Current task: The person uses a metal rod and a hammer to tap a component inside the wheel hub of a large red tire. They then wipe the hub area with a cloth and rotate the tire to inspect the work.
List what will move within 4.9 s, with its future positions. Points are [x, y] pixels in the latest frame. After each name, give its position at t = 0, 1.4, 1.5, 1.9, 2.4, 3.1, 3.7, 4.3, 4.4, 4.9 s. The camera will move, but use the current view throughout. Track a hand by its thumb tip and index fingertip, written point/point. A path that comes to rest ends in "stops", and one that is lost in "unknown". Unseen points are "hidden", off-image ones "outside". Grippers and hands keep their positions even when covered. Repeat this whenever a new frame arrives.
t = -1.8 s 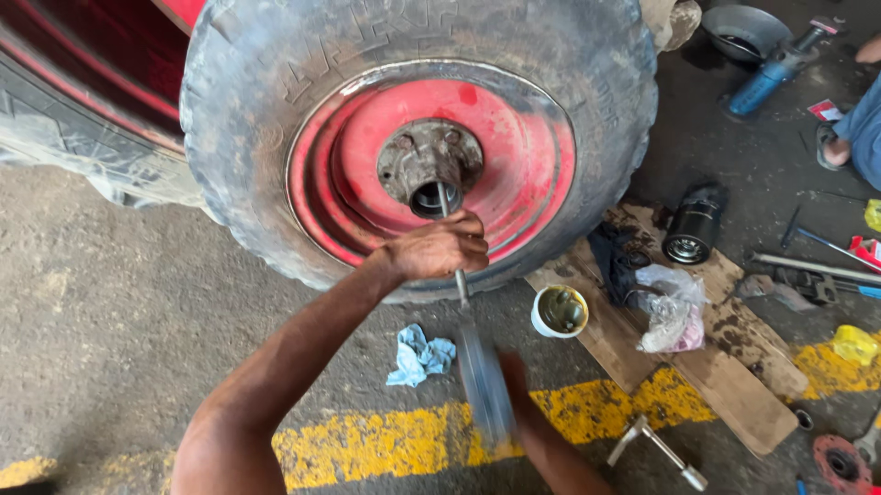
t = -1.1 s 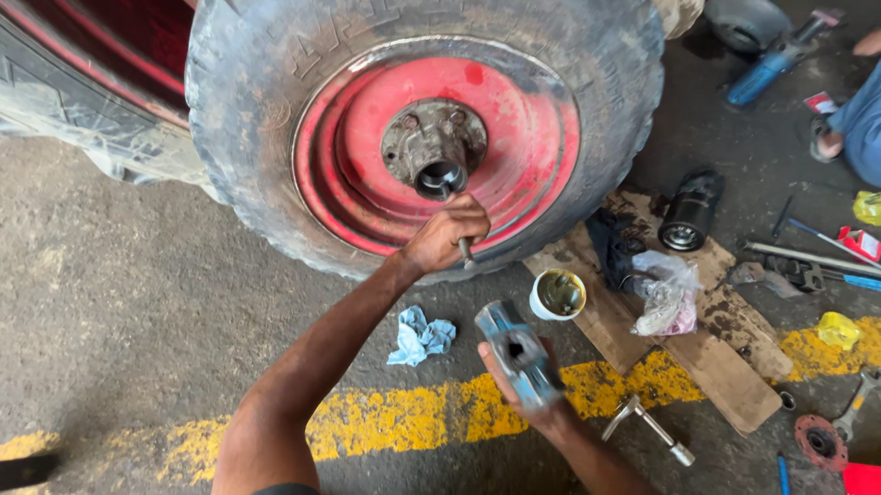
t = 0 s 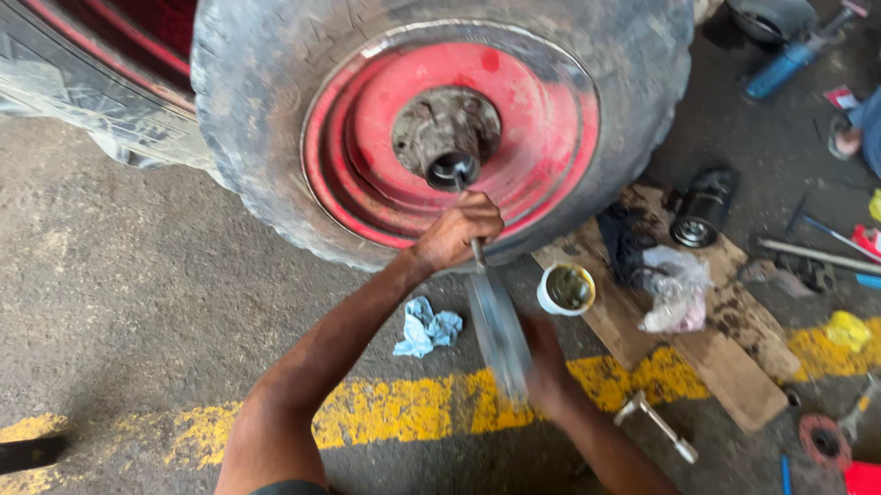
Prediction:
blue-headed hammer: [501, 338] [483, 323] [493, 329] [520, 319] [486, 306] [526, 310] [550, 371] [514, 320] [514, 319] [478, 314]
thin metal rod: [469, 221] [463, 216] [461, 220] [455, 212] [453, 202] [469, 207] [468, 218] [453, 210] [446, 212] [451, 207]
left hand: [488, 244]/[487, 233] [470, 241]/[471, 238] [471, 238]/[472, 235] [465, 238]/[472, 232] [472, 227]/[472, 217] [504, 232]/[481, 224] [491, 235]/[488, 232] [469, 220]/[467, 207] [457, 224]/[450, 217] [456, 222]/[453, 215]
right hand: [499, 334]/[499, 328] [478, 329]/[482, 330] [485, 334]/[481, 324] [494, 329]/[497, 325] [476, 318]/[480, 317] [500, 307]/[507, 319] [513, 326]/[516, 336] [487, 314]/[494, 329] [487, 319]/[491, 328] [485, 339]/[483, 319]

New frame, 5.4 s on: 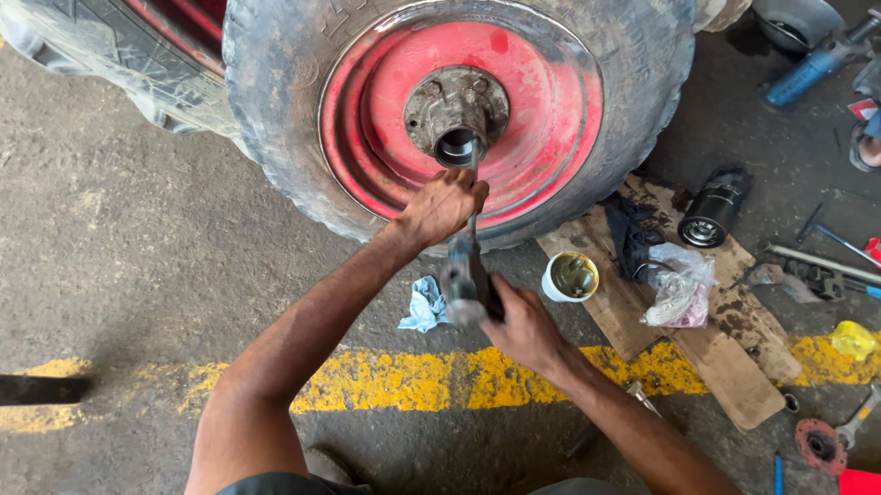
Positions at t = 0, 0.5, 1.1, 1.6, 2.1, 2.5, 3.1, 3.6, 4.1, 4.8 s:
blue-headed hammer: [468, 283] [494, 290] [479, 291] [469, 288] [492, 329] [497, 320] [490, 295] [507, 301] [507, 301] [501, 307]
thin metal rod: [474, 191] [476, 201] [482, 197] [468, 192] [480, 196] [496, 207] [493, 191] [493, 194] [489, 202] [484, 195]
left hand: [472, 204]/[471, 195] [471, 203]/[471, 196] [469, 205]/[468, 201] [454, 196]/[453, 191] [463, 203]/[457, 199] [465, 228]/[467, 223] [488, 188]/[469, 201] [490, 183]/[473, 198] [485, 195]/[468, 207] [480, 181]/[464, 189]
right hand: [473, 314]/[480, 294] [486, 312]/[484, 298] [461, 313]/[464, 295] [461, 302]/[462, 293] [475, 310]/[468, 309] [467, 331]/[467, 327] [470, 322]/[467, 314] [478, 317]/[477, 317] [474, 307]/[484, 320] [470, 312]/[476, 321]

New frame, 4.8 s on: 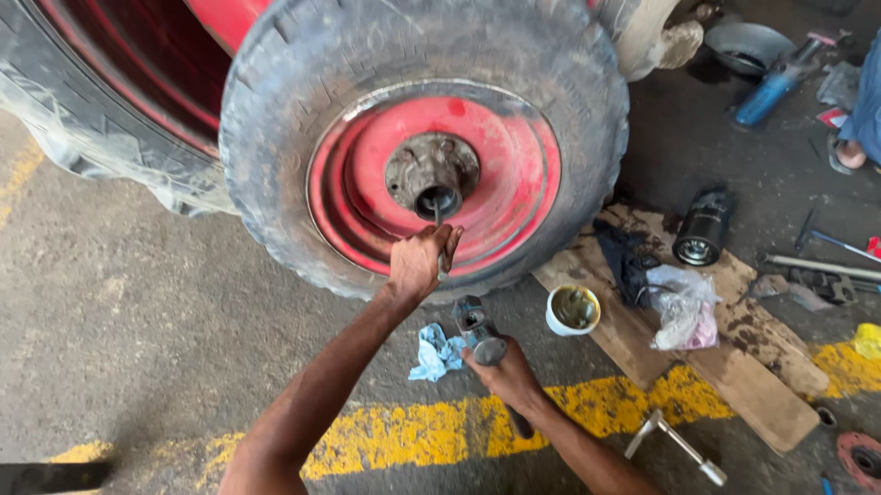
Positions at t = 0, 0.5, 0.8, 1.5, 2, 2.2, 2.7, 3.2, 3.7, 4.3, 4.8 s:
blue-headed hammer: [485, 344] [465, 375] [458, 354] [535, 394] [602, 435] [608, 407] [621, 395] stops
thin metal rod: [440, 241] [443, 237] [445, 239] [500, 373] [579, 406] [611, 419] stops
light blue cloth: [436, 353] [436, 353] [436, 353] [436, 353] [436, 353] [469, 374] [502, 297] [467, 197] [495, 305] [529, 322] [484, 376]
left hand: [457, 229]/[445, 238] [462, 231]/[448, 238] [465, 232]/[451, 237] [485, 386]/[509, 370] [438, 399]/[451, 390] [463, 372]/[462, 366] [499, 273]/[500, 263] [462, 228]/[468, 199] [503, 282]/[502, 277] [530, 296]/[546, 291] [530, 349]/[542, 346]
right hand: [465, 354]/[472, 363] [456, 393]/[457, 387] [446, 356]/[452, 351] [522, 366]/[507, 357] [602, 406]/[603, 412] [612, 419]/[620, 412] [518, 298]/[513, 283] [485, 287]/[474, 286] [503, 295]/[495, 288] [539, 322]/[555, 297] [502, 350]/[497, 333]

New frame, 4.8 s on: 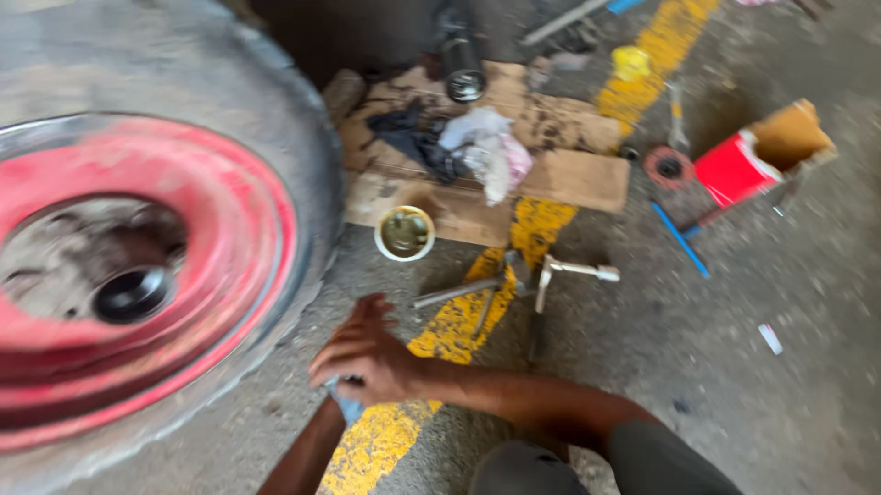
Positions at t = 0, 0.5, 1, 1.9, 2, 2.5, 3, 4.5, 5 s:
light blue cloth: [346, 396] [374, 330] [380, 308] [298, 368] [278, 338] [213, 261] [237, 279] outside outside
smaller tire with red rim: [103, 247] [103, 247] [103, 247] [103, 247] [103, 247] [103, 247] [103, 247] [103, 247] [51, 257]
left hand: [374, 317]/[385, 301] [396, 327]/[392, 307] [378, 309]/[380, 292] [239, 331]/[233, 316] [217, 341]/[211, 320] [170, 326]/[118, 289] [109, 278]/[91, 263] outside outside
right hand: [343, 358]/[321, 353] [374, 328]/[353, 323] [399, 308]/[388, 283] [301, 335]/[299, 340] [273, 301]/[281, 311] [196, 233]/[215, 230] [216, 255]/[225, 246] [146, 181]/[136, 180] [32, 52]/outside

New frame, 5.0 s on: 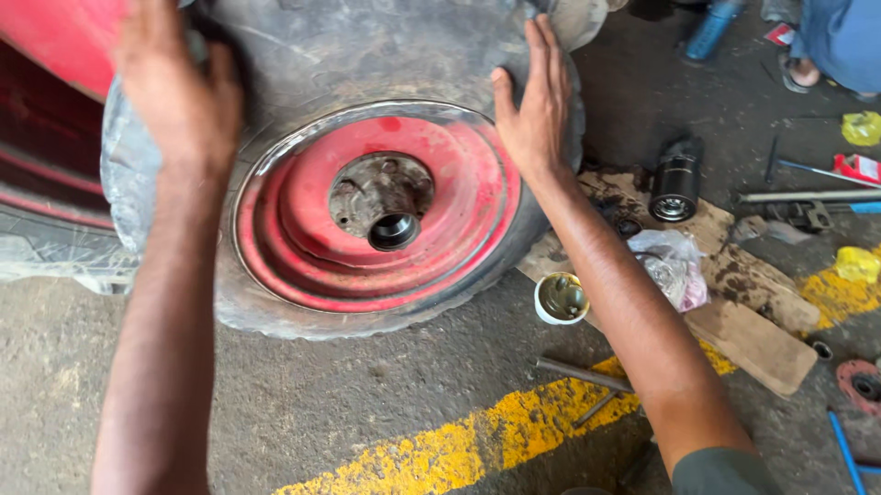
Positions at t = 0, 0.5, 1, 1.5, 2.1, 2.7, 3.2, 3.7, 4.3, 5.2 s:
light blue cloth: [194, 45] [209, 42] [185, 29] [183, 34] [175, 40] hidden hidden hidden hidden hidden
smaller tire with red rim: [365, 179] [365, 176] [367, 175] [367, 174] [368, 175] [329, 124] [335, 224] [298, 283] [179, 264] [152, 299]
left hand: [200, 59]/[175, 3] [212, 44]/[195, 24] [193, 24]/[176, 8] [194, 36]/outside [188, 45]/[169, 5] [156, 126]/[141, 97] [148, 337]/[155, 314] [247, 325]/[263, 317] [282, 277]/[294, 270] outside
right hand: [499, 70]/[534, 19] [453, 139]/[452, 127] [402, 171]/[391, 149] [388, 165]/[396, 152] [399, 177]/[395, 151] outside [389, 36]/[442, 46] [245, 184]/[299, 133] [76, 218]/[87, 155] outside

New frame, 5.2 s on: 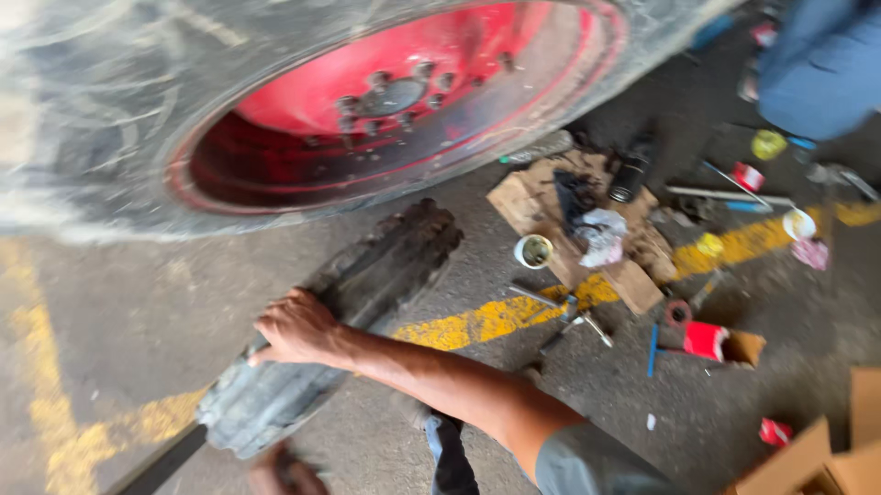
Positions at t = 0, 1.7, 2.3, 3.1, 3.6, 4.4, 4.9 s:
light blue cloth: hidden hidden [448, 190] [447, 317] [435, 313] [436, 303] [441, 301]
smaller tire with red rim: [330, 327] [357, 217] [418, 240] [428, 219] stops
ratchet wrench with socket extension: [578, 323] [593, 238] [584, 341] [474, 288] [445, 271] [457, 277] [456, 269]
left hand: [291, 454]/[285, 436] [417, 180]/[414, 161] [486, 197]/[494, 190] [452, 281]/[461, 279] [425, 267]/[435, 276] [421, 251]/[433, 265] [419, 245]/[429, 260]
right hand: [256, 364]/[287, 337] [598, 246]/[608, 241] [584, 358]/[592, 361] [504, 336]/[510, 324] [475, 298]/[475, 294] [481, 308]/[487, 284] [525, 228]/[520, 230]

